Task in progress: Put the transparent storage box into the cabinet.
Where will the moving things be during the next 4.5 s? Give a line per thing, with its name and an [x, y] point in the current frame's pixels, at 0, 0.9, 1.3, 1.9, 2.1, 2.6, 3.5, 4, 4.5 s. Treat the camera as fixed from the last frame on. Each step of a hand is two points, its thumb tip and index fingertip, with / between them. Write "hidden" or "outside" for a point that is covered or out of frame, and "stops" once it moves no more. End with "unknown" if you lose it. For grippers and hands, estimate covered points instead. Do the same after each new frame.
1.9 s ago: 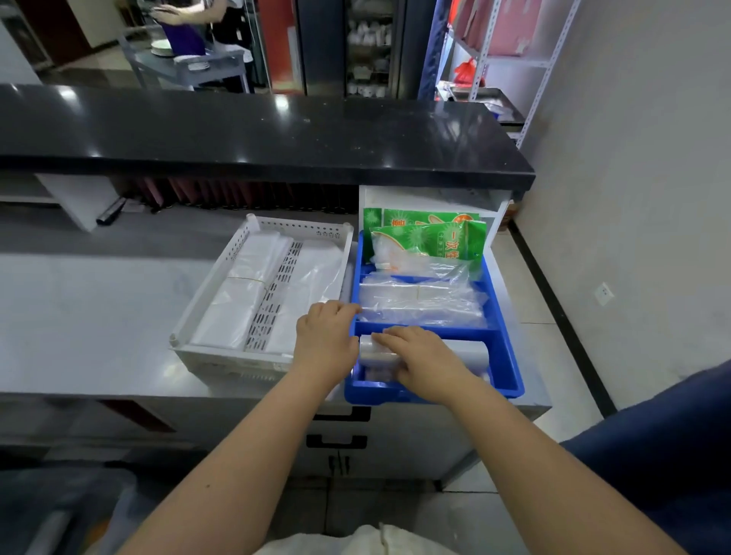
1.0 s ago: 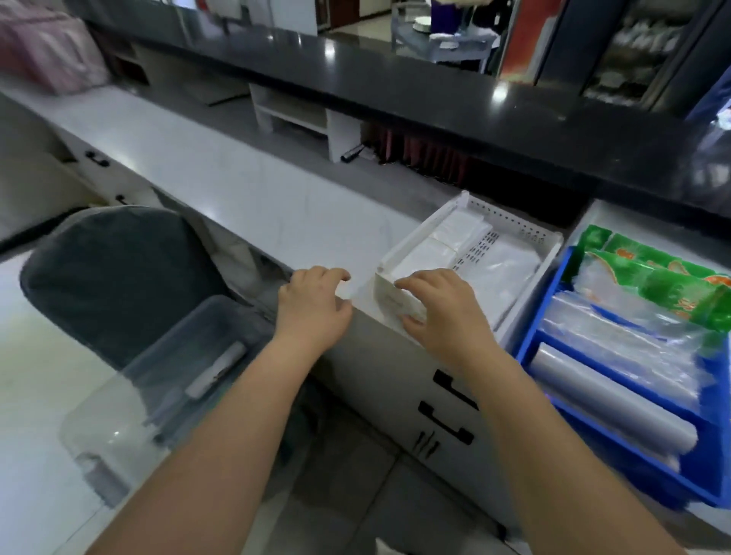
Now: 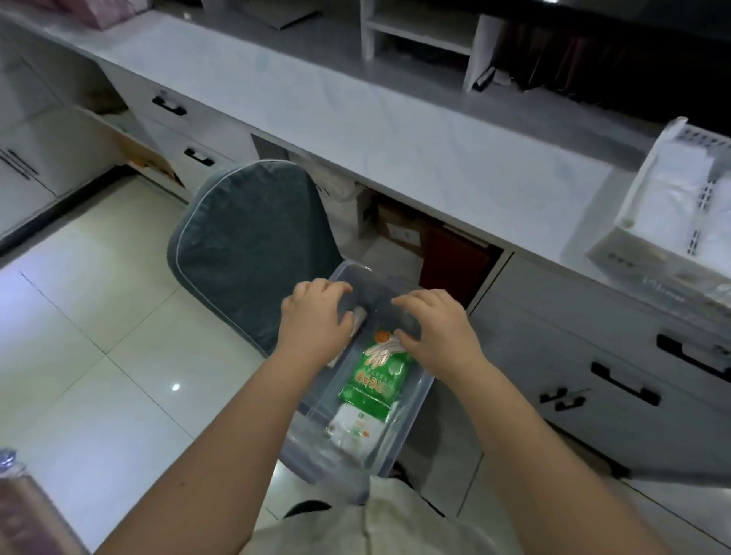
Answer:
transparent storage box: [360, 383] [360, 383] [358, 363] [445, 484] outside hidden outside outside outside
left hand: [350, 309]/[347, 286] [284, 376]/[300, 342] [270, 385]/[289, 354] [343, 428]/[387, 410] [462, 519]/[531, 513] outside outside outside outside
right hand: [399, 332]/[396, 301] [351, 436]/[376, 409] [363, 473]/[387, 453] outside outside unknown

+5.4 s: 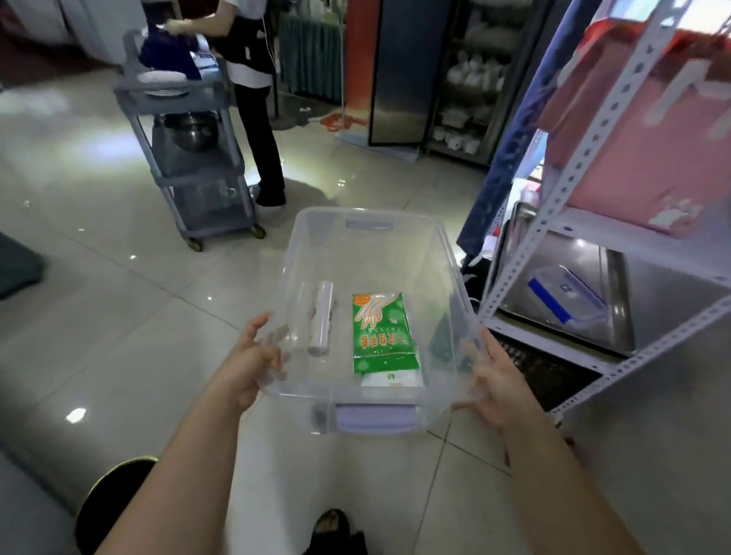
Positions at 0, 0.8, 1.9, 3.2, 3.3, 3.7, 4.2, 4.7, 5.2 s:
transparent storage box: [369, 317] [365, 180] [439, 208] [477, 247] [479, 249] [483, 252] [486, 233] stops
transparent box lid: hidden hidden [490, 244] [490, 244] [490, 244] [490, 244] [490, 244] [491, 256] [494, 274]
left hand: [273, 367]/[276, 319] [314, 174]/[314, 154] [408, 157]/[425, 154] [467, 196]/[471, 198] [467, 195]/[469, 198] [473, 199]/[476, 202] [477, 194]/[485, 197] [477, 249]/[497, 256] [484, 251]/[494, 254]
right hand: [458, 365]/[465, 320] [410, 183]/[418, 167] [418, 193]/[442, 196] [449, 225]/[464, 238] [453, 229]/[464, 239] [459, 233]/[464, 241] [453, 223]/[456, 228] [457, 262]/[458, 265] [471, 283]/[474, 282]

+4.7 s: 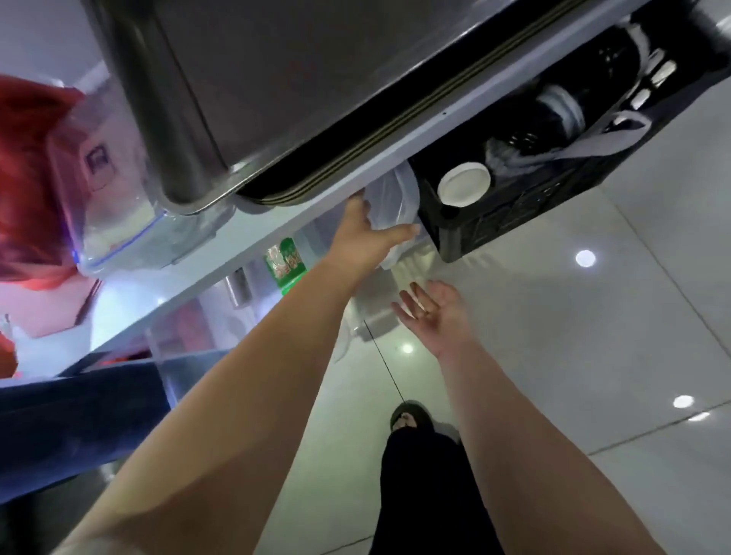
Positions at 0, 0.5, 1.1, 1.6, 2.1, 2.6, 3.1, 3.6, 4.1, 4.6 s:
transparent box lid: [371, 212] [366, 213] [344, 237] [347, 260] [323, 288] [266, 322] [187, 369] [210, 358] [207, 354] [203, 361]
left hand: [418, 226]/[367, 191] [384, 224]/[368, 201] [332, 294]/[327, 220] [295, 338]/[292, 267] [252, 383]/[255, 305] [206, 410]/[193, 368] [147, 424]/[135, 406] [172, 423]/[182, 421] [175, 423]/[177, 412] [210, 452]/[175, 428]
right hand: [425, 285]/[418, 283] [393, 256]/[383, 255] [393, 273]/[392, 266] [425, 298]/[438, 282] [425, 318]/[444, 290] [375, 328]/[397, 277] [292, 344]/[310, 301] [317, 343]/[332, 301] [323, 346]/[344, 319] [274, 408]/[290, 399]

